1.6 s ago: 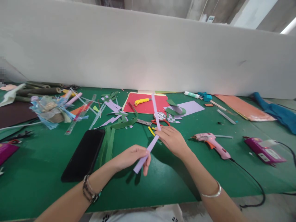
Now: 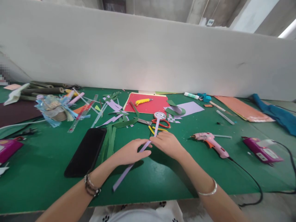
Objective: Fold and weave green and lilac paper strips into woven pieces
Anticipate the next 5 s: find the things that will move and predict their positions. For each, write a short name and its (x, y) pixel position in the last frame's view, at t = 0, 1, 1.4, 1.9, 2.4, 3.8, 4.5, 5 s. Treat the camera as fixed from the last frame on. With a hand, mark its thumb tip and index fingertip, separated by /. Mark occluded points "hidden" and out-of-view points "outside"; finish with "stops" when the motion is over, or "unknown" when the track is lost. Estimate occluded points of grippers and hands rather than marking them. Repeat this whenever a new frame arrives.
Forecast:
long lilac paper strip: (144, 148) (142, 153) (144, 152) (141, 154) (139, 151) (129, 164) (129, 147) (130, 139)
left hand: (149, 151)/(151, 150) (152, 148)/(148, 157) (152, 147)/(147, 158) (150, 146)/(144, 157) (148, 142)/(143, 153) (147, 149)/(143, 157) (118, 148)/(116, 154) (132, 130)/(133, 125)
right hand: (152, 140)/(153, 143) (164, 133)/(162, 139) (169, 130)/(167, 135) (178, 126)/(174, 132) (178, 127)/(173, 122) (153, 145)/(156, 150) (164, 133)/(165, 140) (159, 136)/(157, 142)

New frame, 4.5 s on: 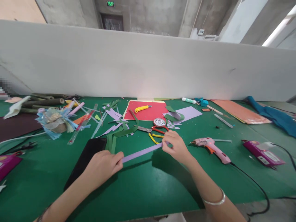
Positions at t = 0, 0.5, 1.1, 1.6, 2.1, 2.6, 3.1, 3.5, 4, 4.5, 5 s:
long lilac paper strip: (129, 157) (131, 149) (130, 148) (116, 142) (118, 147) (121, 143) (132, 128) (132, 128) (125, 138) (131, 127) (131, 133)
left hand: (119, 158)/(117, 165) (133, 140)/(133, 134) (147, 150)/(140, 160) (121, 141)/(111, 155) (132, 150)/(127, 161) (146, 149)/(139, 152) (122, 127)/(121, 129) (131, 129)/(134, 117) (143, 144)/(139, 147) (119, 120)/(116, 124) (97, 110)/(96, 114)
right hand: (164, 141)/(165, 148) (159, 145)/(158, 151) (159, 146)/(158, 152) (160, 146)/(160, 152) (146, 156)/(144, 160) (146, 151)/(149, 158) (157, 138)/(159, 144) (151, 147)/(150, 149) (151, 147)/(154, 153) (160, 138)/(162, 145) (157, 142)/(159, 147)

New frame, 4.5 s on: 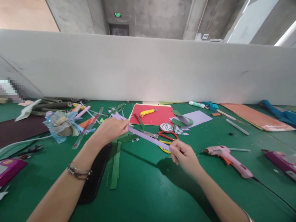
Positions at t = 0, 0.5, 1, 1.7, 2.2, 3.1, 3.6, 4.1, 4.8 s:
long lilac paper strip: (138, 133) (138, 139) (142, 151) (136, 158) (133, 142) (129, 145) (137, 136) (135, 133) (134, 138)
left hand: (125, 125)/(122, 129) (103, 114)/(102, 118) (154, 156)/(143, 162) (153, 160)/(146, 169) (130, 139)/(124, 149) (152, 158)/(145, 162) (129, 131)/(126, 136) (111, 120)/(109, 125) (100, 114)/(100, 117)
right hand: (169, 147)/(171, 154) (166, 150)/(169, 156) (168, 151)/(164, 154) (164, 161)/(162, 168) (174, 153)/(172, 160) (156, 159)/(162, 169) (165, 150)/(170, 159) (165, 151)/(170, 159) (168, 163)/(170, 168)

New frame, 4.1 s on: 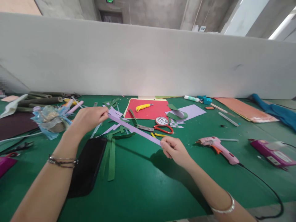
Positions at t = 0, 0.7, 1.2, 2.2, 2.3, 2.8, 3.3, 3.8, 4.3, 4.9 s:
long lilac paper strip: (130, 127) (129, 131) (126, 133) (159, 151) (165, 175) (161, 162) (159, 161) (162, 157) (134, 128) (128, 125)
left hand: (105, 114)/(103, 119) (93, 108)/(93, 112) (90, 103)/(93, 103) (145, 138)/(136, 143) (148, 142)/(139, 147) (134, 125)/(126, 137) (133, 123)/(124, 136) (130, 120)/(116, 135) (109, 109)/(97, 126) (94, 99)/(97, 107)
right hand: (160, 142)/(164, 150) (162, 154)/(165, 158) (161, 162)/(164, 165) (157, 149)/(155, 134) (152, 152)/(148, 143) (134, 133)/(132, 144) (134, 130)/(135, 133) (137, 129)/(138, 134) (138, 130)/(139, 135) (144, 132)/(147, 136)

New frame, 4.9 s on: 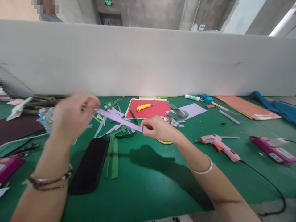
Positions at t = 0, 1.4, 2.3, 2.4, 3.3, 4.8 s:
long lilac paper strip: (129, 125) (148, 126) (161, 114) (160, 116) (151, 112) (146, 112)
left hand: (97, 100)/(100, 107) (109, 132)/(98, 145) (158, 113)/(157, 123) (157, 114)/(156, 123) (141, 110)/(139, 118) (134, 106)/(133, 114)
right hand: (146, 130)/(148, 134) (187, 119)/(194, 124) (165, 111)/(169, 117) (164, 113)/(170, 120) (162, 107)/(169, 116) (154, 112)/(153, 118)

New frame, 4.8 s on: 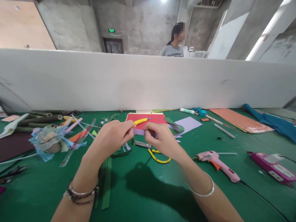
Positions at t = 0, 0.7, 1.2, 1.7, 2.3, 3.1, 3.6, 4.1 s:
long lilac paper strip: (139, 132) (139, 130) (127, 121) (136, 132) (149, 147) (144, 160) (150, 155) (152, 160)
left hand: (128, 127)/(127, 134) (129, 127)/(122, 141) (91, 116)/(82, 134) unknown
right hand: (147, 133)/(146, 138) (152, 131)/(152, 136) (171, 121)/(172, 125) (162, 121)/(159, 120) (141, 142)/(147, 149) (139, 147)/(138, 142) (143, 144)/(145, 147) (143, 141)/(141, 146)

